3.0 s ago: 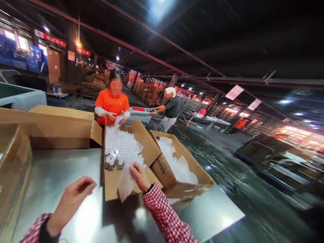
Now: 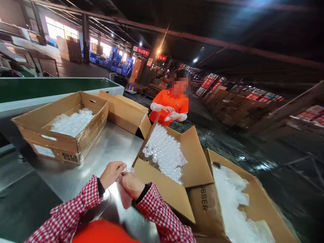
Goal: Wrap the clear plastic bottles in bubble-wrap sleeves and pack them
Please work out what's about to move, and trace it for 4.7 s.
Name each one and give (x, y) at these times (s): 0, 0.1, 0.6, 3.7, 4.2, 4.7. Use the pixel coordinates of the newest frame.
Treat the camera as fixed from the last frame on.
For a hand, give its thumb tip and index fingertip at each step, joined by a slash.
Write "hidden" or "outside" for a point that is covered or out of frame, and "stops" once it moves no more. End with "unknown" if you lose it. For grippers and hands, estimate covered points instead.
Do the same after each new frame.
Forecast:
bubble-wrap sleeve: (124, 191) (124, 194) (127, 176) hidden hidden hidden
bunch of bubble-wrap sleeves: hidden hidden hidden (249, 202) (249, 202) (249, 216)
left hand: (126, 164)/(121, 173) (127, 166)/(122, 176) (126, 161)/(126, 164) unknown
right hand: (122, 180)/(121, 184) (123, 183)/(120, 186) (120, 191)/(124, 175) (231, 225)/(233, 213) unknown

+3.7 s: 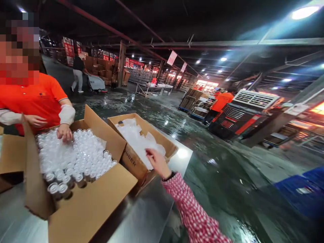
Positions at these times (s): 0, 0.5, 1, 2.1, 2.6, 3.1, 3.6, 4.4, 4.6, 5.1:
bunch of bubble-wrap sleeves: (142, 142) (142, 142) (145, 147) (62, 167) (69, 163) (72, 162) stops
bubble-wrap sleeve: hidden hidden hidden hidden hidden (89, 169) (101, 189) (96, 239) outside outside

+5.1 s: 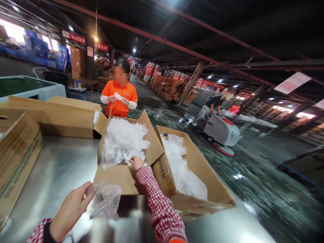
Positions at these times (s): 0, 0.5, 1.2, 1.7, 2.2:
bubble-wrap sleeve: (105, 200) (87, 202) (92, 205) (92, 207) (97, 194)
clear plastic bottle: hidden hidden (92, 195) (95, 205) (96, 198)
left hand: (97, 188)/(90, 199) (77, 184)/(75, 193) (90, 175)/(87, 189) (96, 181)/(98, 190) (76, 203)/(78, 170)
right hand: (129, 162)/(129, 163) (129, 161)/(131, 158) (93, 198)/(90, 192) (102, 199)/(97, 203) (97, 200)/(92, 191)

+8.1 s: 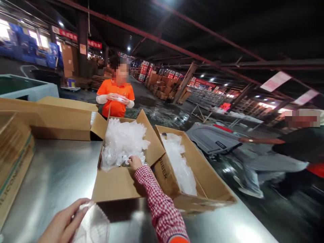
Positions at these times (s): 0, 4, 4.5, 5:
right hand: (128, 162)/(127, 161) (131, 229)/(134, 232) (137, 156)/(136, 157) (143, 163)/(140, 164)

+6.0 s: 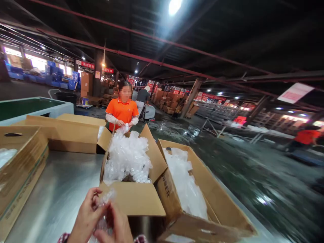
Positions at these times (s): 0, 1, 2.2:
bubble-wrap sleeve: (103, 216) (84, 225) (92, 224)
left hand: (107, 199)/(100, 194) (75, 198)/(81, 198) (91, 200)/(91, 209)
right hand: (102, 227)/(105, 205) (131, 173)/(133, 170) (104, 225)/(97, 210)

